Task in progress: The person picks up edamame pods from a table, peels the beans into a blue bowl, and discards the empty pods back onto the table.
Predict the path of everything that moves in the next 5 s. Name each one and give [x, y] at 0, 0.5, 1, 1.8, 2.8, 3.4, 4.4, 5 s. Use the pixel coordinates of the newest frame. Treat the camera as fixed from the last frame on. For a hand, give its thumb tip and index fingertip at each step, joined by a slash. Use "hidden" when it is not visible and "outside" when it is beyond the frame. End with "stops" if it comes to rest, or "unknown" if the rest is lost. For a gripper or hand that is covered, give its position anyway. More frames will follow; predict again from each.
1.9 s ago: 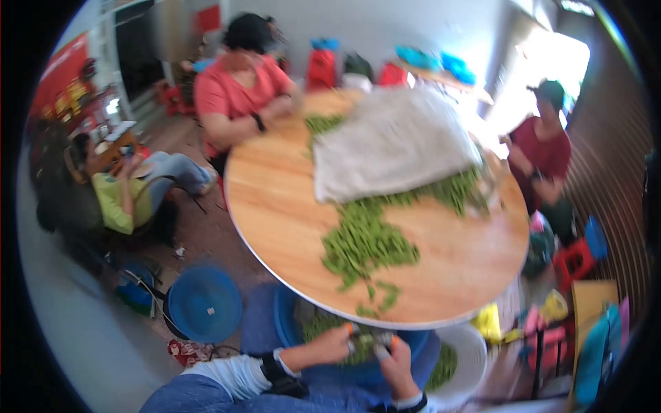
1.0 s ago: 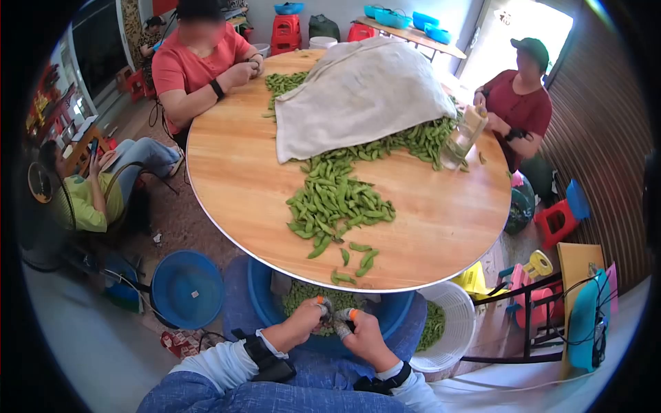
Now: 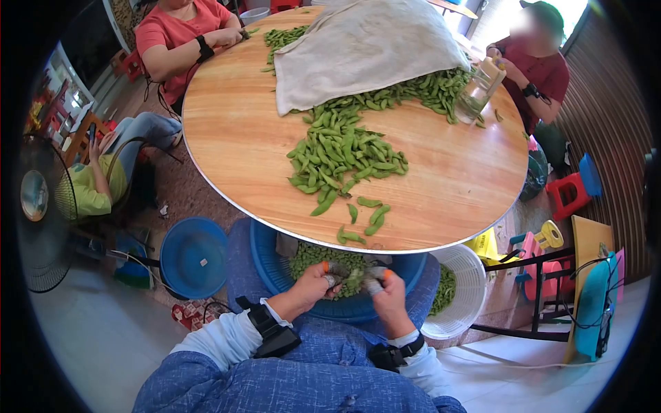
green edamame pod: [354, 279] [449, 302] hidden hidden hidden hidden hidden hidden
green edamame pod: [354, 239] [354, 238] [368, 260] [366, 279] [364, 276] [345, 282] hidden hidden
green edamame pod: [379, 213] [379, 213] [379, 213] [379, 213] [379, 213] [379, 213] [377, 219] [371, 258]
left hand: [340, 279]/[345, 275] [344, 243]/[351, 232] [362, 258]/[360, 267] [365, 279]/[358, 286] [356, 286]/[358, 278] [336, 282]/[342, 281] [372, 234]/[374, 226] [366, 268]/[371, 249]
right hand: [365, 280]/[364, 276] [456, 298]/[455, 295] [382, 274]/[375, 270] [376, 282]/[370, 277] [375, 282]/[367, 272] [353, 290]/[349, 283] [413, 269]/[410, 255] [382, 263]/[377, 248]

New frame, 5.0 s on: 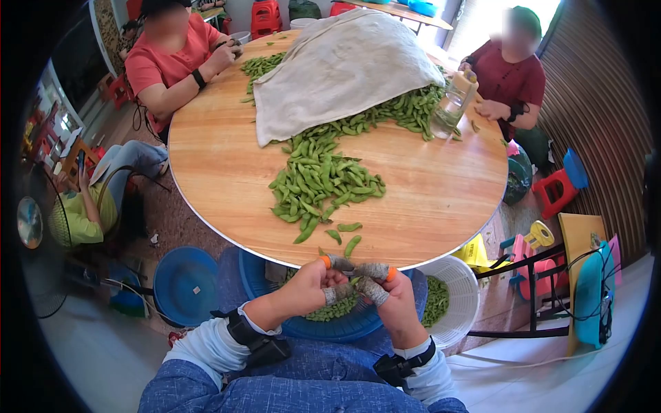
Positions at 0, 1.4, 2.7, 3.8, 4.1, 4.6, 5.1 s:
green edamame pod: [353, 279] [358, 298] [353, 301] [352, 300] [341, 303] [358, 299] [356, 298]
left hand: [349, 289]/[352, 271] [353, 311]/[352, 300] [351, 311]/[354, 299] [341, 302]/[339, 292] [334, 304]/[341, 296] [347, 312]/[352, 307] [334, 312]/[343, 299]
right hand: [362, 284]/[357, 270] [367, 299]/[360, 291] [363, 308]/[357, 299] [359, 310]/[357, 301] [354, 313]/[352, 302] [363, 307]/[356, 299] [358, 309]/[351, 297]

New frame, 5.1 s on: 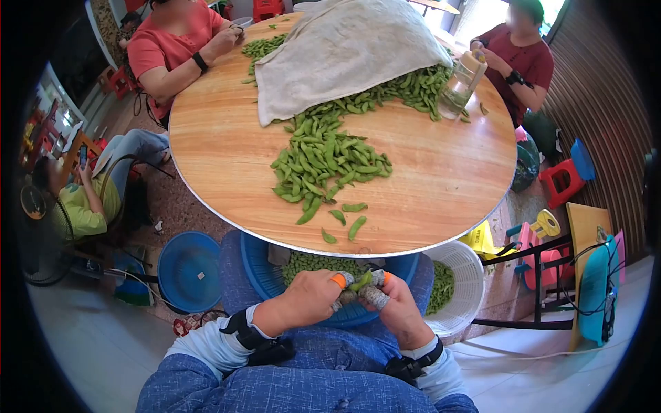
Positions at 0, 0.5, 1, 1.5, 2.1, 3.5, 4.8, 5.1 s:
green edamame pod: [360, 282] [357, 278] [351, 281] [339, 282] [329, 282] hidden hidden hidden
green edamame pod: [356, 227] [356, 227] [356, 227] [356, 227] [356, 227] [375, 267] [362, 282] [359, 283]
left hand: [337, 297]/[347, 283] [347, 282]/[353, 282] [343, 284]/[343, 291] [333, 275]/[339, 284] [331, 274]/[335, 273] [358, 282]/[368, 268] [341, 290]/[346, 282] [339, 290]/[344, 281]
right hand: [362, 294]/[355, 282] [356, 293]/[350, 280] [356, 296]/[352, 287] [355, 295]/[353, 286] [348, 291]/[342, 280] [387, 281]/[382, 260] [374, 281]/[365, 282] [370, 283]/[363, 283]

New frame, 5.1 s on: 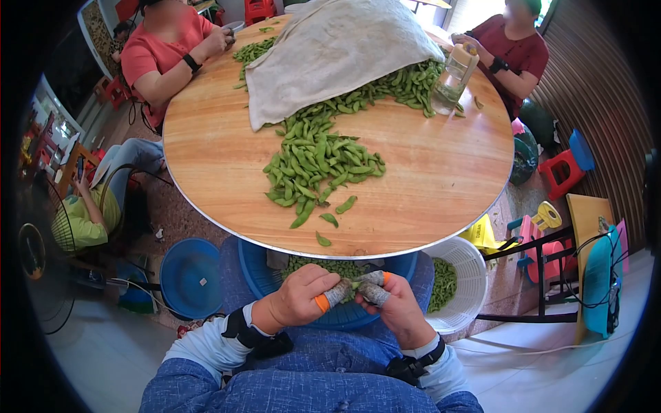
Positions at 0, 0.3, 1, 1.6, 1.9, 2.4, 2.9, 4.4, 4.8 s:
left hand: [334, 293]/[339, 284] [343, 286]/[345, 275] [338, 292]/[345, 283] [346, 288]/[354, 282] [345, 285]/[351, 281] [347, 289]/[353, 283] [349, 289]/[355, 285] [353, 302]/[359, 303] [356, 289]/[358, 289]
right hand: [365, 285]/[358, 285] [361, 287]/[355, 280] [354, 297]/[350, 285] [358, 294]/[352, 284] [355, 297]/[348, 287] [359, 296]/[353, 288] [364, 293]/[360, 289] [373, 287]/[366, 281] [375, 280]/[367, 268]

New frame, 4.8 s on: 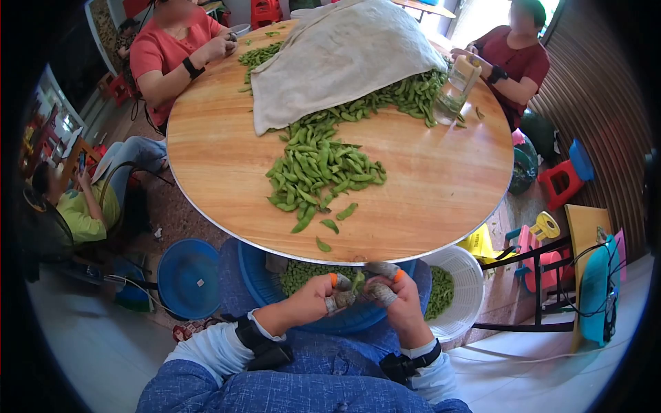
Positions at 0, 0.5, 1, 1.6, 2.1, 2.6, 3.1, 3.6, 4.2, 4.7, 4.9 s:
green edamame pod: [357, 281] [360, 288] [361, 284] [363, 284] [363, 287] [340, 292] [339, 292] [459, 296] hidden hidden hidden
green edamame pod: [347, 211] [347, 211] [347, 211] [347, 211] [347, 211] [347, 211] [347, 211] [347, 211] [385, 186] [401, 184] [401, 184]
green edamame pod: [322, 245] [322, 245] [322, 245] [322, 245] [322, 245] [322, 245] [322, 245] [322, 245] [279, 269] hidden hidden
green edamame pod: [304, 221] [304, 221] [304, 221] [304, 221] [304, 221] [304, 221] [304, 221] [304, 221] [304, 221] [324, 204] [325, 203]
left hand: [355, 295]/[357, 295] [334, 307]/[340, 294] [333, 304]/[341, 291] [340, 302]/[340, 298] [349, 295]/[350, 292] [336, 298]/[333, 296] [332, 294]/[338, 292] [311, 295]/[319, 282] [280, 273]/[284, 262] [302, 224]/[300, 223] [302, 222]/[301, 219]
right hand: [373, 285]/[367, 274] [360, 302]/[353, 295] [362, 301]/[356, 294] [363, 300]/[357, 292] [360, 300]/[356, 291] [347, 297]/[342, 292] [345, 297]/[340, 290] [456, 296]/[458, 292] [388, 212]/[385, 200] [392, 237]/[394, 224] [393, 245]/[394, 231]

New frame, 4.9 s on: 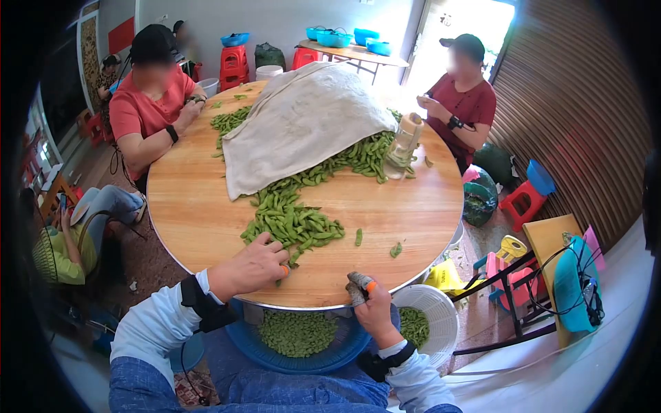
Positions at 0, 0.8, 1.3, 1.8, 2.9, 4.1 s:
green edamame pod: [293, 258] [304, 265] [312, 305] [308, 322] [312, 329] [316, 330]
left hand: [276, 275]/[274, 272] [293, 269]/[292, 263] [298, 310]/[301, 321] [306, 326]/[310, 327] [308, 340]/[310, 330] [305, 332]/[312, 337]
right hand: [354, 288]/[353, 277] [311, 273]/[307, 258] [321, 312]/[315, 299] [319, 325]/[310, 317] [319, 327]/[314, 320] [327, 330]/[320, 325]

